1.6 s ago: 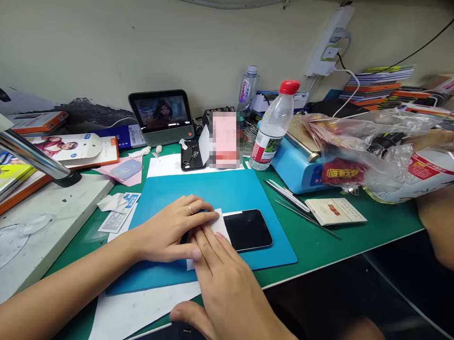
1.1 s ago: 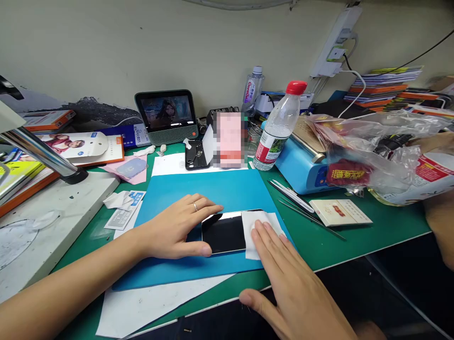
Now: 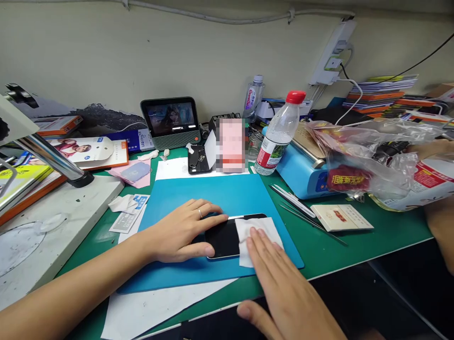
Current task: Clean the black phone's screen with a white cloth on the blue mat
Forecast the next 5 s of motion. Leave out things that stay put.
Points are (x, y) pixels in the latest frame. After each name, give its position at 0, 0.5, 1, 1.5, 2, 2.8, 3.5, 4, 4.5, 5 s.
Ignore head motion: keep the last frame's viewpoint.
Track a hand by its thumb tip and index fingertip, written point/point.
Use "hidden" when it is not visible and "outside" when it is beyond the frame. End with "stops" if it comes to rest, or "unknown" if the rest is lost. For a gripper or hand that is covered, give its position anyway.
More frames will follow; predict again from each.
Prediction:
white cleaning cloth: (258, 239) (227, 227) (262, 238) (253, 238) (241, 237) (242, 240) (217, 232) (251, 223) (261, 243) (218, 231)
left hand: (217, 256)/(231, 219) (216, 252)/(229, 211) (217, 270)/(227, 217) (215, 272)/(228, 216) (215, 271)/(228, 216) (215, 271)/(228, 214) (209, 256)/(227, 208) (217, 268)/(229, 211) (217, 271)/(229, 213) (208, 252)/(224, 209)
right hand: (239, 298)/(246, 238) (186, 293)/(212, 219) (243, 304)/(247, 237) (239, 296)/(241, 246) (234, 293)/(227, 252) (243, 303)/(231, 255) (187, 331)/(204, 241) (226, 273)/(236, 219) outside/(247, 247) (180, 310)/(198, 236)

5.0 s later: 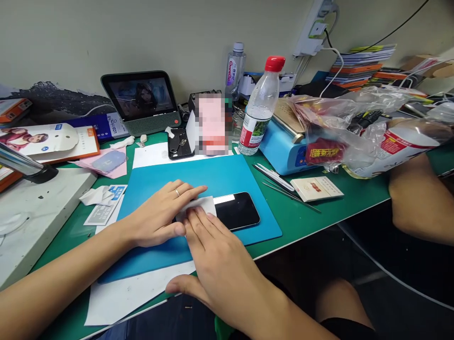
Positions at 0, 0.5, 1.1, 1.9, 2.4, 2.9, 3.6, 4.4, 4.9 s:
white cleaning cloth: (199, 212) (248, 207) (220, 185) (226, 182) stops
left hand: (187, 232)/(207, 190) (199, 248)/(207, 191) (199, 245)/(191, 200) (199, 246)/(193, 197) (198, 247)/(195, 195) (199, 244)/(199, 186) (198, 245)/(200, 186) (199, 243)/(201, 185) (198, 234)/(202, 187)
right hand: (164, 288)/(181, 218) (258, 227)/(240, 216) (209, 191)/(204, 183) (193, 202)/(189, 207) (192, 200)/(188, 207) (195, 197)/(188, 204) (193, 200)/(190, 207) (193, 199)/(190, 206) (185, 207)/(191, 208)

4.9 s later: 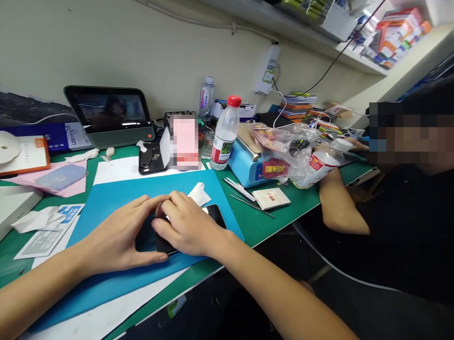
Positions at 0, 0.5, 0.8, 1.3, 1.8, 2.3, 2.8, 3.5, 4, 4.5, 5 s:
clear black-edged glass screen protector: hidden (182, 226) (183, 207) (180, 189) (171, 186) (166, 189) stops
left hand: (165, 248)/(171, 200) (164, 242)/(168, 195) (167, 249)/(169, 190) (167, 222)/(163, 183) (157, 197)/(149, 178) (159, 198)/(148, 181) (146, 193)/(138, 185) (138, 204)/(134, 208) (138, 205)/(133, 209) (139, 204)/(134, 209) (144, 205)/(140, 206)
right hand: (152, 222)/(159, 222) (168, 253)/(158, 215) (184, 221)/(181, 155) (179, 204)/(190, 159) (198, 186)/(196, 177) (203, 181)/(201, 186) (198, 180)/(200, 169) (193, 186)/(194, 176) unknown

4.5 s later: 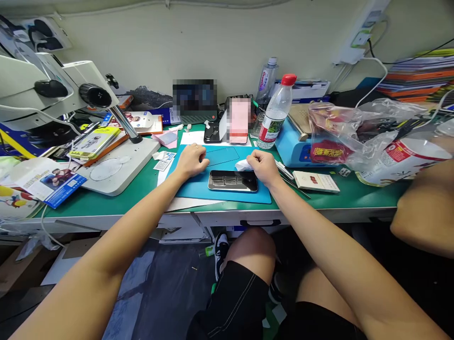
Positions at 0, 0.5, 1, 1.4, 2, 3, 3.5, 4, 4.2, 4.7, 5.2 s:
white cleaning cloth: (244, 165) (248, 167) (247, 167) (246, 166) (245, 170) (219, 184) (218, 183) (220, 182) (230, 180) (219, 185) (224, 185)
left hand: (204, 160)/(202, 161) (207, 161)/(205, 160) (213, 160)/(210, 159) (213, 160)/(210, 160) (219, 191)/(225, 169) (221, 195)/(231, 155) (223, 190)/(231, 159) (224, 193)/(231, 165) (224, 193)/(230, 167) (220, 195)/(229, 163) (220, 192)/(229, 164)
right hand: (242, 156)/(243, 150) (244, 156)/(245, 151) (248, 157)/(256, 164) (249, 157)/(255, 164) (238, 155)/(246, 163) (223, 199)/(216, 180) (226, 192)/(217, 178) (230, 193)/(223, 184) (231, 183)/(232, 182) (226, 196)/(220, 182) (230, 188)/(227, 185)

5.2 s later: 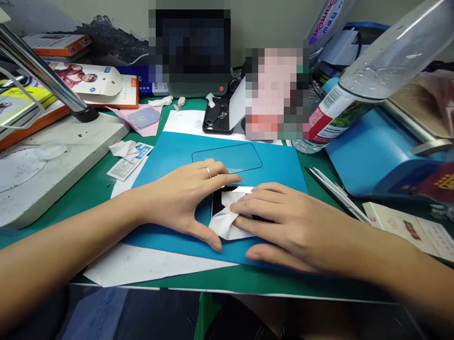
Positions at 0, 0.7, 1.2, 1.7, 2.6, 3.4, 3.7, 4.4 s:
white cleaning cloth: (230, 215) (280, 205) (213, 196) (282, 239) (209, 201) (265, 193) (231, 203) (237, 201)
left hand: (224, 249)/(245, 183) (226, 237)/(244, 182) (209, 163)/(217, 151) (213, 178)/(214, 151) (211, 178)/(212, 149) (212, 176)/(211, 148) (210, 175)/(213, 149) (209, 175)/(219, 153)
right hand: (249, 254)/(240, 229) (298, 253)/(279, 213) (196, 263)/(211, 203) (292, 293)/(280, 242) (182, 262)/(206, 202) (254, 234)/(257, 193) (225, 255)/(227, 211) (224, 249)/(228, 207)

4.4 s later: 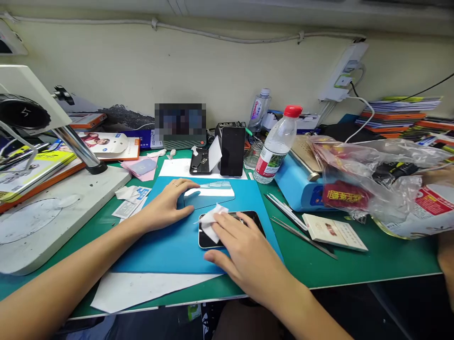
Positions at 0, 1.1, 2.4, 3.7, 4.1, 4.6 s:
white cleaning cloth: (213, 221) (196, 231) (235, 232) (246, 193) stops
clear black-edged glass screen protector: (208, 194) (208, 194) (208, 194) (220, 193) (187, 198) (226, 230)
left hand: (194, 205)/(200, 189) (197, 208)/(197, 183) (197, 210)/(202, 183) (186, 196)/(201, 185) (200, 242)/(211, 184) (211, 266)/(216, 202)
right hand: (205, 254)/(208, 226) (184, 270)/(194, 233) (248, 236)/(236, 236) (247, 184)/(247, 187) (226, 204)/(227, 212) (241, 205)/(234, 196)

